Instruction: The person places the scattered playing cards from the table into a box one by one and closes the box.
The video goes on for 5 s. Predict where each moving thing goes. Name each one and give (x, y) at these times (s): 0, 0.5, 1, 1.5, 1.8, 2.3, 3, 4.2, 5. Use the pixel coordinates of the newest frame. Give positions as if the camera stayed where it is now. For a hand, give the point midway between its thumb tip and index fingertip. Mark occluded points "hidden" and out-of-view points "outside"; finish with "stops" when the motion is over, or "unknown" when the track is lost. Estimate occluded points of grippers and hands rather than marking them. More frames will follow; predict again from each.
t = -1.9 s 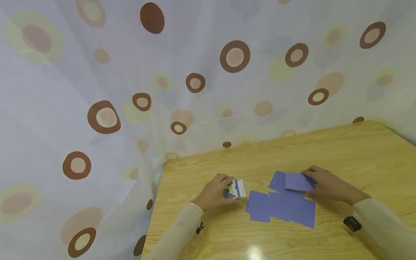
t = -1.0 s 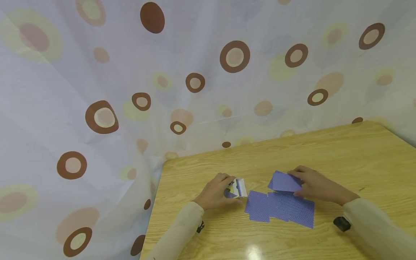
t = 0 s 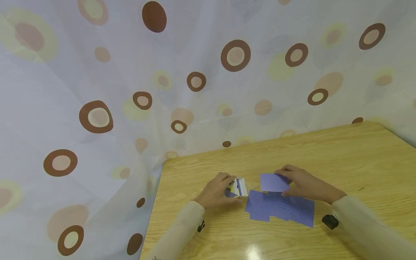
blue-backed playing card: (275, 183) (271, 184) (269, 184) (264, 185) (260, 185) (261, 185) (256, 189) (252, 191) (249, 191)
right hand: (279, 181) (276, 182) (275, 183) (269, 183) (266, 183) (267, 183) (263, 187) (259, 188) (252, 189)

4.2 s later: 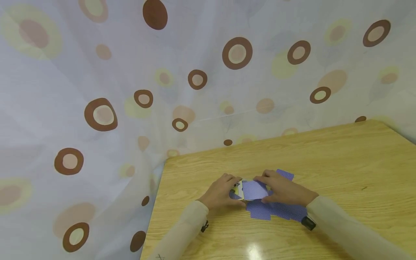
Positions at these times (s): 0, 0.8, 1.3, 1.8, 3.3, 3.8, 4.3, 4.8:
blue-backed playing card: (299, 213) hidden hidden hidden (305, 211) (308, 211) (306, 215) (302, 212)
right hand: (260, 187) (254, 188) (252, 186) (249, 186) (293, 205) (299, 200) (298, 201) (308, 210)

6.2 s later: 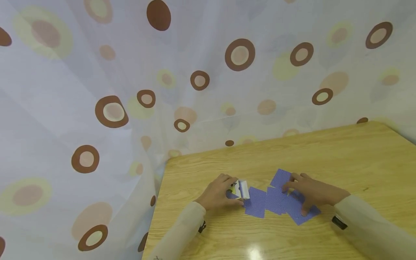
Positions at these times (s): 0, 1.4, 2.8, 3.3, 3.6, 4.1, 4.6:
blue-backed playing card: (294, 201) (300, 203) (295, 194) (290, 190) (287, 189) (284, 188) (281, 188)
right hand: (295, 202) (296, 202) (296, 192) (289, 190) (286, 188) (285, 186) (282, 186)

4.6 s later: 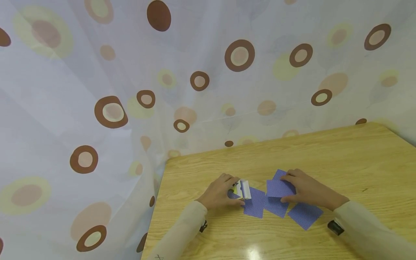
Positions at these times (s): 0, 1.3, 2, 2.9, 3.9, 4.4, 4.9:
blue-backed playing card: (281, 188) (272, 185) (264, 186) (259, 191) (254, 191) stops
right hand: (282, 187) (272, 184) (265, 185) (261, 190) (258, 188) (256, 189) (254, 189)

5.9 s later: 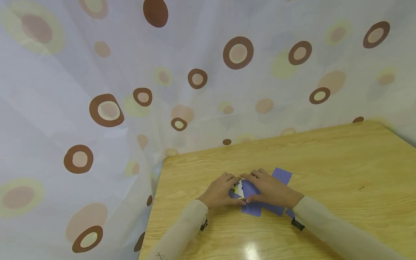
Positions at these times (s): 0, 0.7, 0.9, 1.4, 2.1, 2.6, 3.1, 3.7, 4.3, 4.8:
blue-backed playing card: (291, 214) (291, 214) (291, 214) (291, 214) (291, 214) (303, 213) (304, 212) (304, 211) (311, 212) (311, 212)
right hand: (246, 186) (250, 185) (252, 184) (271, 191) (300, 208) (304, 209) (306, 210) (305, 207) (310, 209) (309, 209)

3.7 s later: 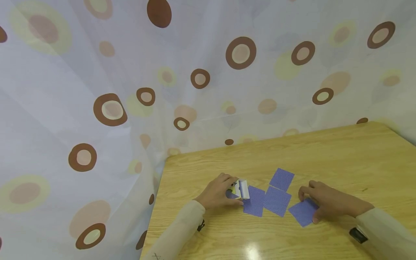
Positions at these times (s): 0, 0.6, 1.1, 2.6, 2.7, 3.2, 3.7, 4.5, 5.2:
blue-backed playing card: (306, 212) (312, 213) (313, 213) (312, 213) (311, 214) (311, 214) (312, 218) stops
blue-backed playing card: hidden hidden hidden hidden hidden hidden (284, 201) (284, 189) (286, 195)
right hand: (307, 208) (312, 210) (311, 210) (311, 211) (307, 208) (276, 197) (281, 200) (280, 186) (283, 193)

